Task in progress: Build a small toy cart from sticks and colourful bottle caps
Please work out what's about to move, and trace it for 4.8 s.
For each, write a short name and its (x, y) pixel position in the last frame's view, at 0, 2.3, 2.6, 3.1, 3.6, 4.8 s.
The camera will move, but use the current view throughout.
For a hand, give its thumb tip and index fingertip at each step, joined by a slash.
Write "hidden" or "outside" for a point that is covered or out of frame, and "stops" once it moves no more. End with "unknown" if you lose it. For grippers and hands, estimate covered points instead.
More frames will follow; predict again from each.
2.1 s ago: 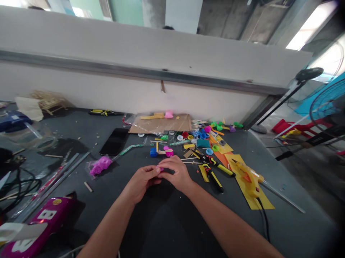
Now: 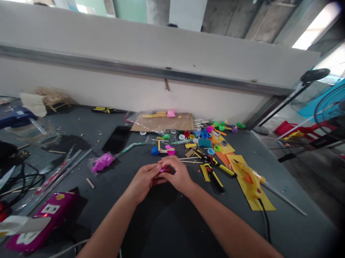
small pink-purple clay lump: (163, 170) hidden hidden hidden hidden (174, 167)
right hand: (159, 174)/(161, 168) (146, 218)/(157, 162) (152, 200)/(164, 159) (154, 176)/(166, 146) (167, 156)/(174, 135) (172, 169)/(171, 165)

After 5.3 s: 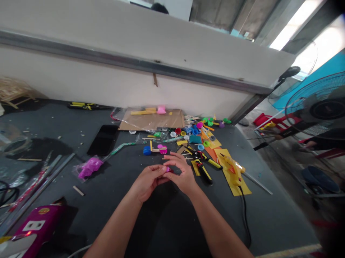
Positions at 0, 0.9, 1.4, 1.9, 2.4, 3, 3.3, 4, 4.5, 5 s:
left hand: (168, 167)/(169, 169) (167, 167)/(169, 170) (168, 169)/(171, 170) (166, 166)/(170, 170) (169, 171)/(170, 171) (167, 168)/(168, 170) (167, 167)/(169, 170) (168, 167)/(168, 169) (167, 166)/(167, 165) (166, 164)/(163, 163)

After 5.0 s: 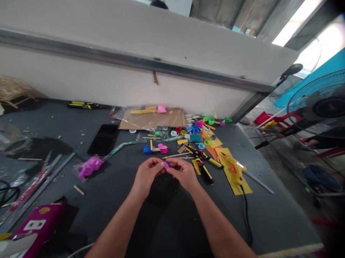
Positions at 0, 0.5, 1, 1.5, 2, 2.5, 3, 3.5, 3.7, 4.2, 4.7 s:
left hand: (166, 163)/(164, 163) (167, 164)/(165, 163) (169, 166)/(169, 166) (170, 168)/(172, 170) (169, 167)/(169, 167) (167, 164)/(167, 168) (168, 166)/(167, 171) (168, 164)/(172, 170) (167, 165)/(172, 170) (168, 167)/(171, 168) (167, 165)/(169, 167)

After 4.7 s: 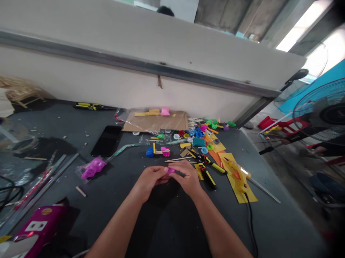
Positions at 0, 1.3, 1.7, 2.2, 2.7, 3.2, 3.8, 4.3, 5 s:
right hand: (170, 173)/(167, 168) (171, 171)/(170, 168) (171, 169)/(171, 169) (172, 169)/(171, 170) (171, 171)/(169, 169) (171, 173)/(171, 167) (170, 174)/(173, 172) (169, 174)/(172, 175) (171, 173)/(169, 173)

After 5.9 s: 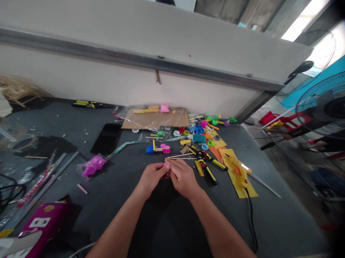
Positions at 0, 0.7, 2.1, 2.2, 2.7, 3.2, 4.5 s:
right hand: (171, 171)/(163, 161) (169, 171)/(168, 165) (170, 171)/(166, 163) (171, 169)/(167, 162) stops

